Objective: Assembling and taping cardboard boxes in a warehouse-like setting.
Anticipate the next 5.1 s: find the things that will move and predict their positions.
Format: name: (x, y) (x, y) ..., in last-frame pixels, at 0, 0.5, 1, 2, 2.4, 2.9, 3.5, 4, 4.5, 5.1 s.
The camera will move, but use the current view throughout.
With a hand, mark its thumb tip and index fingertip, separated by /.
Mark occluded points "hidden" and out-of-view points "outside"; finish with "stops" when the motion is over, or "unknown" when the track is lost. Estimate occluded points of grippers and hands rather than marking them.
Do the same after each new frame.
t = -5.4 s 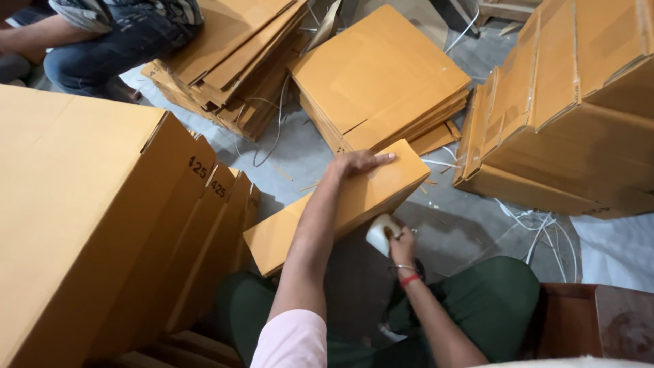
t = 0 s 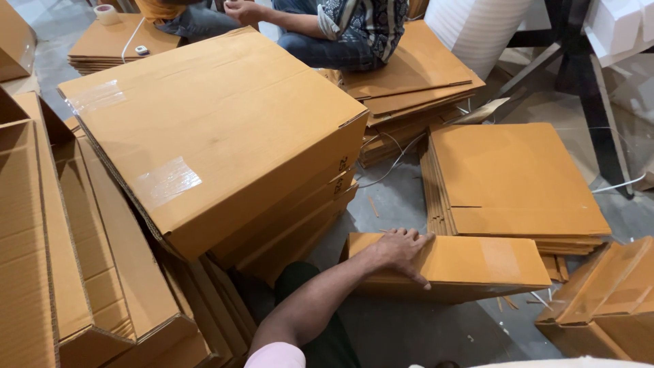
narrow taped cardboard box: (448, 266) (452, 263) (478, 259) (475, 254) (475, 254) (475, 254) (477, 260) (480, 260) (476, 261) (474, 257)
roll of clear packing tape: hidden hidden (475, 342) (463, 336) (448, 317) (445, 316) (440, 315) stops
left hand: (425, 292)/(431, 233) (410, 301)/(432, 234) (446, 298)/(456, 246) (424, 223)/(415, 226) (421, 232)/(405, 220) (419, 239)/(401, 222) (416, 238)/(402, 243) (427, 242)/(431, 237) (426, 235)/(429, 253) (424, 234)/(429, 250)

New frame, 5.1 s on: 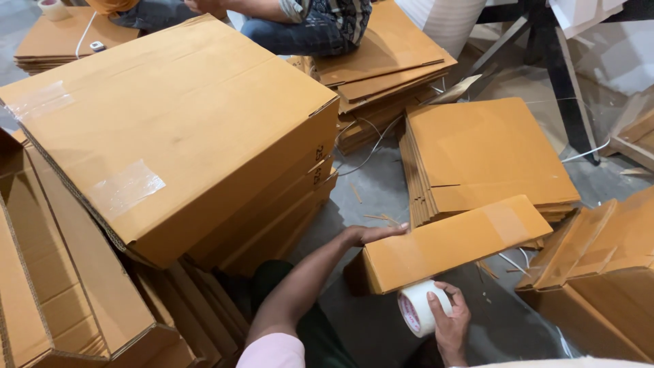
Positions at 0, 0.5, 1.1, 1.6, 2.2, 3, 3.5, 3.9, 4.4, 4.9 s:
narrow taped cardboard box: (455, 244) (453, 244) (450, 240) (450, 240) (450, 240) (450, 240) (451, 235) (448, 244) (445, 249) (442, 244)
roll of clear packing tape: (424, 308) (420, 305) (408, 311) (412, 321) (407, 353) (436, 333) (408, 288) (386, 300) (411, 305) (390, 298)
left hand: (405, 225)/(411, 240) (392, 299)/(387, 230) (437, 304)/(445, 264) (431, 310)/(425, 298) (426, 294)/(424, 293) (440, 292)/(450, 286) (414, 230)/(395, 231) (409, 231)/(389, 235) (406, 236)/(399, 239) (407, 239)/(404, 246)
right hand: (430, 295)/(436, 284) (427, 295)/(437, 280) (417, 291)/(429, 279) (426, 312)/(425, 306) (413, 336)/(413, 332) (447, 329)/(446, 320) (421, 302)/(429, 286) (395, 304)/(405, 297) (426, 317)/(433, 301) (403, 303)/(410, 295)

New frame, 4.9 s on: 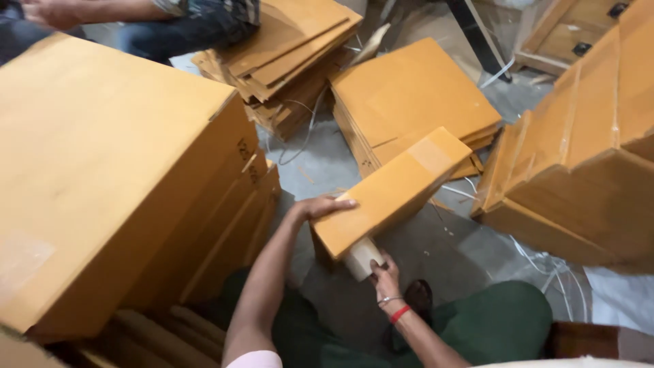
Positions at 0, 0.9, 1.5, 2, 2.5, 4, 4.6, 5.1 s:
narrow taped cardboard box: (390, 194) (366, 229) (367, 230) (378, 227) (380, 227) (382, 238) (383, 259) (472, 256)
roll of clear packing tape: (362, 259) (437, 261) (415, 247) (412, 254) (397, 264) (410, 249) (297, 287) (300, 278)
left hand: (355, 201)/(357, 207) (404, 178)/(402, 174) (398, 172)/(409, 186) (394, 183)/(388, 189) (343, 230)/(329, 204) (401, 245)/(414, 246) (319, 208)/(322, 202) (318, 199)/(317, 193)
right hand: (374, 259)/(379, 249) (450, 264)/(454, 251) (430, 246)/(429, 235) (421, 249)/(419, 241) (397, 252)/(398, 242) unknown

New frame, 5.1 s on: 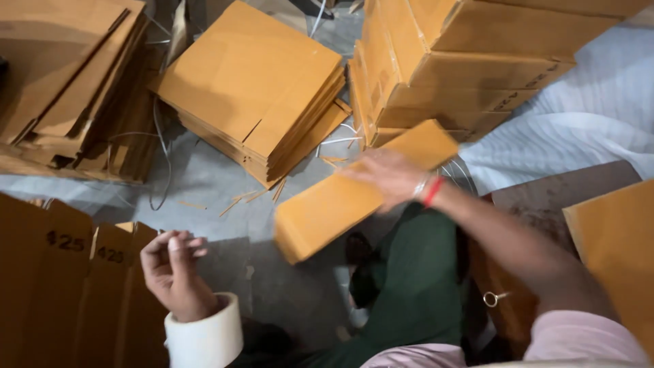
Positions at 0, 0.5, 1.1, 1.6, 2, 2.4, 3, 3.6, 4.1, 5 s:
narrow taped cardboard box: (366, 191) (483, 153) (457, 141) (418, 155) stops
roll of clear packing tape: (204, 333) (219, 328) (230, 327) (253, 286) (243, 287) (241, 295) (261, 290) (260, 285) (260, 288) (257, 318)
folding cardboard box blank: (250, 78) (250, 78) (250, 78) (250, 78) (250, 78) (250, 78) (250, 78) (217, 49) (217, 46) (297, 144)
left hand: (175, 241)/(171, 235) (208, 232)/(205, 225) (262, 239)/(254, 231) (290, 239)/(278, 225) (284, 245)/(272, 229) (289, 255)/(278, 237) (307, 255)/(297, 240) (308, 253)/(297, 236) (300, 246)/(297, 239) (272, 251)/(246, 224)
right hand: (380, 214)/(339, 171) (480, 166)/(457, 119) (420, 170)/(435, 137) unknown

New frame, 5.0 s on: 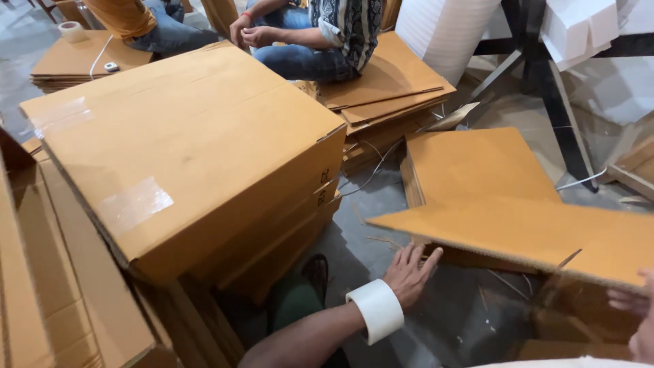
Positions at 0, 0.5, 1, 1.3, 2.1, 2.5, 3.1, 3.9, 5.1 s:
roll of clear packing tape: (375, 311) (345, 311) (357, 290) (364, 302) (362, 317) (345, 315) (327, 315) (284, 324) (288, 297)
folding cardboard box blank: (531, 235) (464, 281) (442, 274) (452, 273) (455, 280) (444, 279) (456, 292) (468, 285) (465, 298)
left hand: (426, 283)/(437, 248) (432, 268)/(429, 255) (425, 249)/(430, 236) (439, 262)/(456, 245) (441, 283)/(452, 258) (405, 266)/(402, 264) (405, 266)/(405, 263) (361, 261)/(361, 256) (362, 252)/(377, 266)

